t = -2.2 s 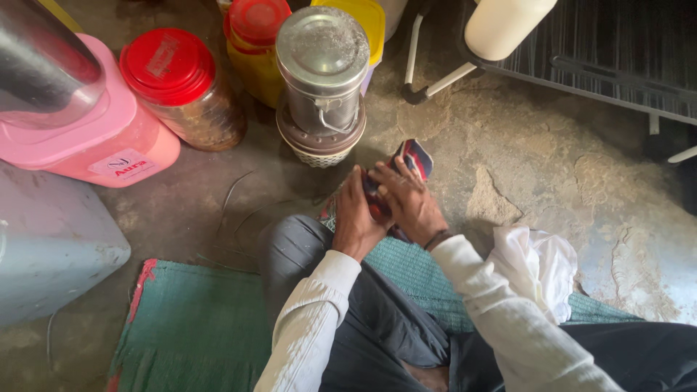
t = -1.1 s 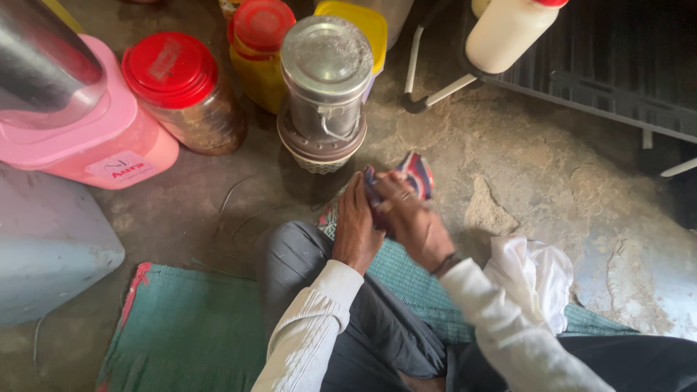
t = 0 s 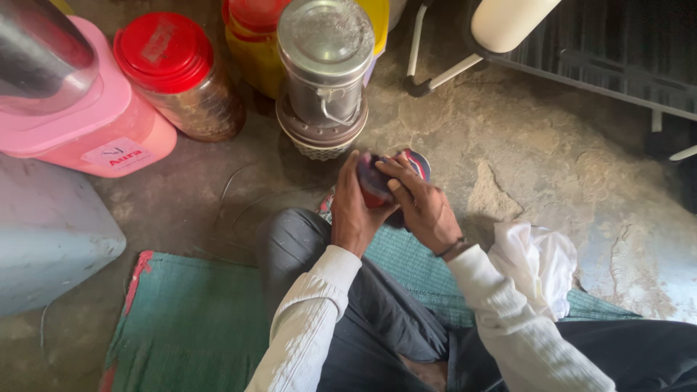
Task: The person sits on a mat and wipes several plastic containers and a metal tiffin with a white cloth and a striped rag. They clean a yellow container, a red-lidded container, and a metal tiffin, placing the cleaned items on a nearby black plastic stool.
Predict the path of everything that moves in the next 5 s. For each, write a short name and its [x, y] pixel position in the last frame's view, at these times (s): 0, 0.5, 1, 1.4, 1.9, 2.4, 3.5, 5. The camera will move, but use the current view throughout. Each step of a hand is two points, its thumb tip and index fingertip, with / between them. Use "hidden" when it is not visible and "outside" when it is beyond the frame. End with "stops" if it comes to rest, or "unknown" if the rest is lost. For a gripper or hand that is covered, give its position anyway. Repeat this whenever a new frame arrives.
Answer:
orange plastic jar: [374, 196] [374, 196] [375, 182] [380, 182] [385, 183] [390, 183] [400, 178] [402, 184]
dark striped rag: [396, 174] [390, 177] [426, 183] [365, 162] [375, 168] [407, 210] [423, 208] [441, 184]
left hand: [402, 203]/[356, 152] [400, 206]/[363, 157] [401, 199]/[352, 154] [394, 186]/[370, 160] [391, 192]/[372, 153] [398, 207]/[371, 157] [338, 170]/[381, 174] [385, 197]/[375, 180]
right hand: [401, 183]/[390, 164] [402, 183]/[389, 161] [452, 177]/[439, 155] [375, 173]/[377, 146] [371, 196]/[381, 157] [398, 147]/[399, 146] [442, 144]/[436, 141] [424, 124]/[422, 131]

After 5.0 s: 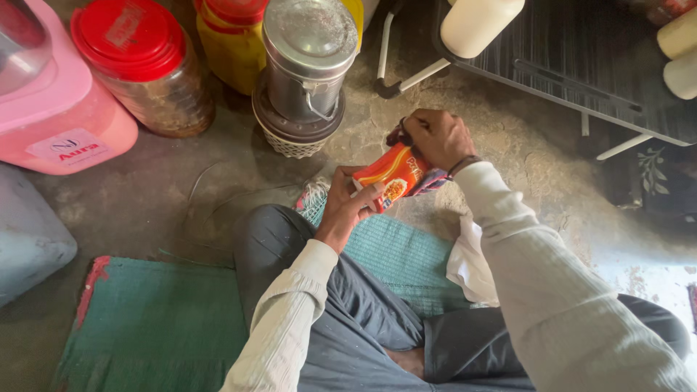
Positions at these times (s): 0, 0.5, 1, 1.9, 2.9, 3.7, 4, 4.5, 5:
orange plastic jar: [392, 175] [403, 173] [394, 131] [390, 146] [385, 193] [394, 169] [451, 163] [521, 202] [535, 193]
dark striped rag: [427, 176] [427, 180] [373, 151] [406, 162] [408, 167] [425, 182] [505, 161] [536, 198] [637, 182]
left hand: [379, 186]/[366, 170] [372, 174]/[388, 174] [349, 166]/[367, 164] [360, 171]/[373, 158] [379, 185]/[369, 156] [385, 168]/[362, 137] [451, 165]/[423, 107] [568, 199]/[546, 156] [468, 140]/[480, 139]
right hand: [414, 118]/[410, 126] [428, 115]/[425, 115] [368, 166]/[367, 147] [385, 175]/[418, 151] [410, 190]/[412, 169] [443, 152]/[429, 155] [536, 140]/[508, 125] [593, 158]/[552, 143] outside/[634, 128]

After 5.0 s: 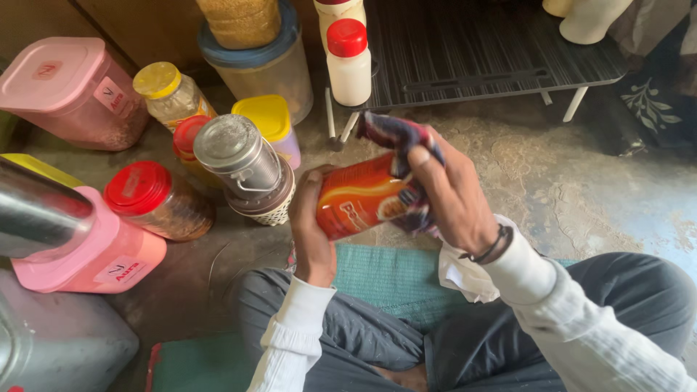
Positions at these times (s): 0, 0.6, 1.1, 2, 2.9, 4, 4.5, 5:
orange plastic jar: [365, 196] [332, 188] [329, 192] [336, 191] [322, 187] [343, 195] [343, 202] [372, 222]
dark striped rag: [405, 163] [424, 178] [391, 185] [398, 185] [395, 198] [414, 179] [393, 215] [432, 207]
left hand: [311, 179]/[330, 172] [266, 185]/[292, 169] [262, 189]/[291, 173] [272, 185]/[297, 172] [262, 197]/[290, 176] [291, 188]/[315, 175] [295, 193]/[309, 181] [349, 225]/[340, 193]
right hand: [421, 152]/[395, 127] [439, 170]/[429, 143] [388, 169]/[370, 121] [389, 180]/[370, 136] [402, 191]/[371, 162] [389, 203]/[359, 142] [415, 136]/[375, 122] [409, 140]/[378, 167]

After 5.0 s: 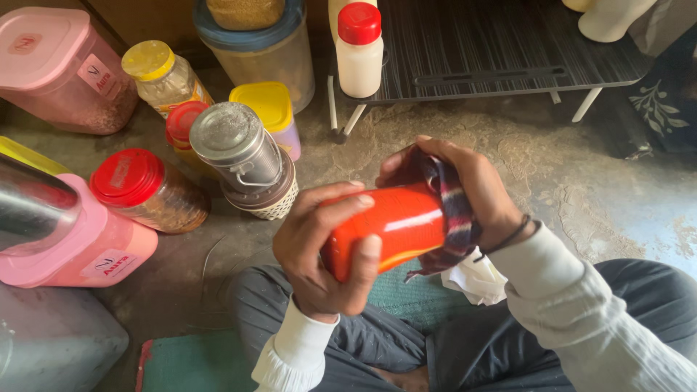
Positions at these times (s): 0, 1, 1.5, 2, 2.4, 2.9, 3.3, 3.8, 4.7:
orange plastic jar: [388, 228] [379, 215] [342, 214] [360, 216] [360, 221] [365, 212] [411, 208] [412, 183] [393, 206]
dark striped rag: [449, 212] [435, 248] [435, 227] [441, 211] [414, 224] [410, 250] [428, 243] [435, 197] [410, 246]
left hand: [367, 234]/[356, 198] [306, 195]/[328, 181] [267, 190]/[301, 173] [290, 192]/[317, 181] [364, 201]/[355, 184] [402, 206]/[340, 159] [444, 243]/[379, 162] [402, 216]/[369, 165] [414, 235]/[384, 161]
right hand: [428, 140]/[393, 168] [449, 135]/[387, 141] [453, 162]/[431, 183] [474, 150]/[406, 146] [378, 178]/[377, 159] [414, 187]/[389, 160] [446, 153]/[393, 155] [377, 215]/[375, 159] [390, 215]/[395, 156]

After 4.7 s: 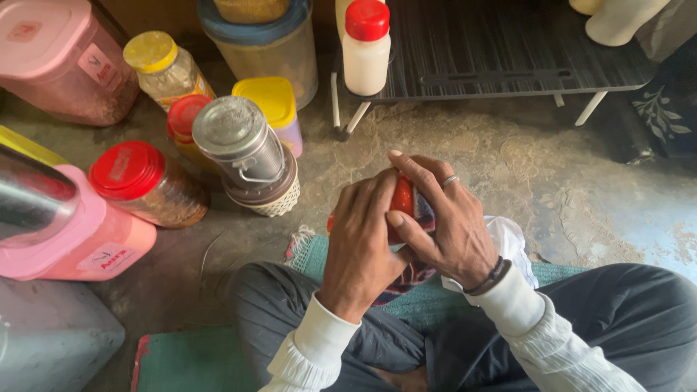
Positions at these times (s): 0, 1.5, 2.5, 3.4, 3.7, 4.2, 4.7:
orange plastic jar: [399, 205] [383, 199] [395, 205] [384, 191] [405, 163] [363, 177] [351, 191]
dark striped rag: [415, 245] [429, 253] [439, 249] [424, 241] [427, 201] [374, 241] [346, 267]
left hand: [419, 235]/[391, 159] [353, 209]/[345, 188] [406, 255]/[359, 192] [398, 230]/[355, 182] [373, 212]/[352, 176] [367, 213]/[344, 192] [355, 183]/[339, 160]
right hand: [395, 214]/[401, 154] [439, 146]/[411, 147] [437, 135]/[403, 154] [407, 150]/[403, 114] [330, 220]/[308, 181] [413, 124]/[416, 84] [377, 194]/[395, 148]

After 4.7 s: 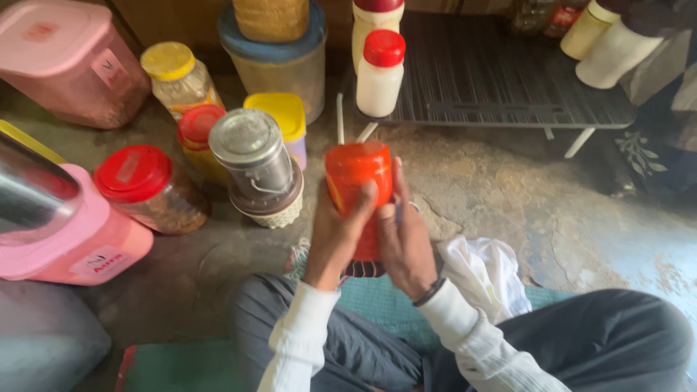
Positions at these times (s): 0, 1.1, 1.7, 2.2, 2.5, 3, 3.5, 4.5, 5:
orange plastic jar: [362, 196] [379, 190] [386, 194] [390, 193] [415, 217] [399, 212] [399, 203] [404, 183] [414, 174]
dark striped rag: [368, 266] [395, 300] stops
white cloth: [482, 277] [427, 223] [423, 215] [428, 213] [448, 188] [462, 198] [467, 193] [445, 190] [438, 263]
left hand: [369, 188]/[349, 166] [407, 201]/[360, 168] [409, 216]/[358, 162] [405, 201]/[381, 167] [455, 247]/[378, 155] [397, 230]/[365, 179] [370, 220]/[353, 183] [439, 243]/[387, 192] [389, 226]/[402, 196]
right hand: [390, 200]/[406, 158] [428, 250]/[439, 208] [408, 230]/[422, 198] [403, 228]/[412, 198] [423, 228]/[430, 170] [456, 210]/[449, 153] [472, 194]/[457, 161] [422, 206]/[441, 169] [413, 287]/[407, 203]

